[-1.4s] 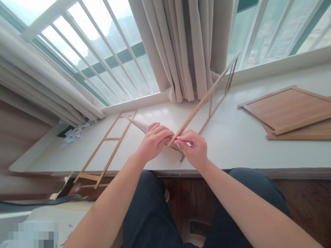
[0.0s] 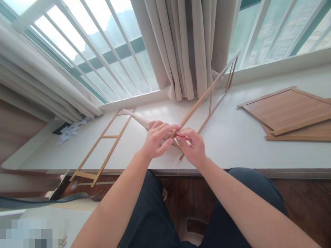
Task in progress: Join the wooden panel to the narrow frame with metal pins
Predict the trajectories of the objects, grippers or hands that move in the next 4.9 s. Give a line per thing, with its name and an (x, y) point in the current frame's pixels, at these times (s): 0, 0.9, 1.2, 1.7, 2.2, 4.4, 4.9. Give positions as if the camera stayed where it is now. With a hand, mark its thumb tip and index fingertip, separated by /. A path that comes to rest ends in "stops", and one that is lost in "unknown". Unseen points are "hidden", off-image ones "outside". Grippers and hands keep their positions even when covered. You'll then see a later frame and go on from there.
wooden panel: (145, 124) (146, 123) (146, 123) (147, 123) (147, 123) (150, 143) (150, 143)
narrow wooden frame: (210, 102) (208, 102) (209, 102) (210, 101) (212, 101) (178, 153) (178, 153)
left hand: (173, 138)/(180, 128) (170, 137)/(180, 124) (170, 137)/(179, 125) (170, 137)/(179, 124) (172, 138)/(181, 125) outside outside
right hand: (178, 138)/(177, 138) (176, 138)/(176, 138) (175, 136)/(178, 143) (175, 138)/(175, 138) (175, 139)/(178, 138) (171, 195)/(173, 191) (165, 208)/(168, 208)

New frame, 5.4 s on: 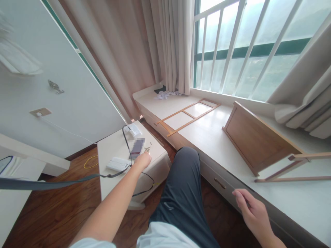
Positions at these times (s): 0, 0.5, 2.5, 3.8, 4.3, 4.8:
right hand: (236, 194)/(234, 197) (234, 199)/(231, 204) unknown

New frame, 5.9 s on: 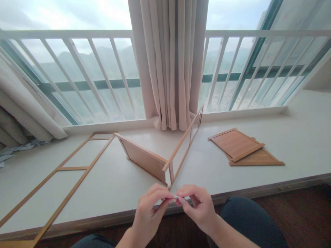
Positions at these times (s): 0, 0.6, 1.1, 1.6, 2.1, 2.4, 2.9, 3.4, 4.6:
thin metal hex key: (176, 198) (182, 174) (179, 170) (179, 169) (179, 169) (179, 167) stops
left hand: (171, 198)/(173, 201) (163, 178)/(163, 169) (166, 171)/(168, 162) stops
right hand: (181, 199)/(180, 199) (190, 179)/(187, 180) (185, 174)/(184, 177) (187, 175)/(183, 175) (182, 171)/(185, 178) (183, 167)/(185, 175) (186, 170)/(185, 174) (187, 170)/(182, 169) (187, 172)/(181, 167)

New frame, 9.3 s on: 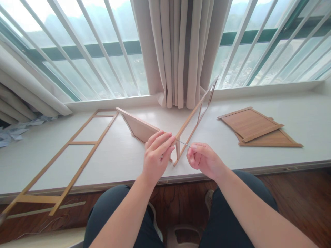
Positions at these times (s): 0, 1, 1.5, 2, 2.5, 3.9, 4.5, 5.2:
right hand: (191, 147)/(190, 156) (194, 144)/(193, 157) (194, 148)/(188, 146) (194, 147)/(188, 143) (194, 149)/(187, 144) stops

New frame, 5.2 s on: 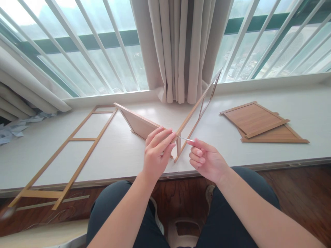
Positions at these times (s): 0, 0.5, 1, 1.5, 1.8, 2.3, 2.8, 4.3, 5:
thin metal hex key: (186, 139) (187, 139) (190, 140) (194, 141) (190, 142) (194, 139) (190, 140) stops
right hand: (194, 140)/(188, 143) (195, 140)/(189, 143) (197, 141)/(198, 148) (195, 146)/(197, 152) (198, 146)/(195, 147) (201, 145)/(198, 141) (196, 146)/(193, 144) stops

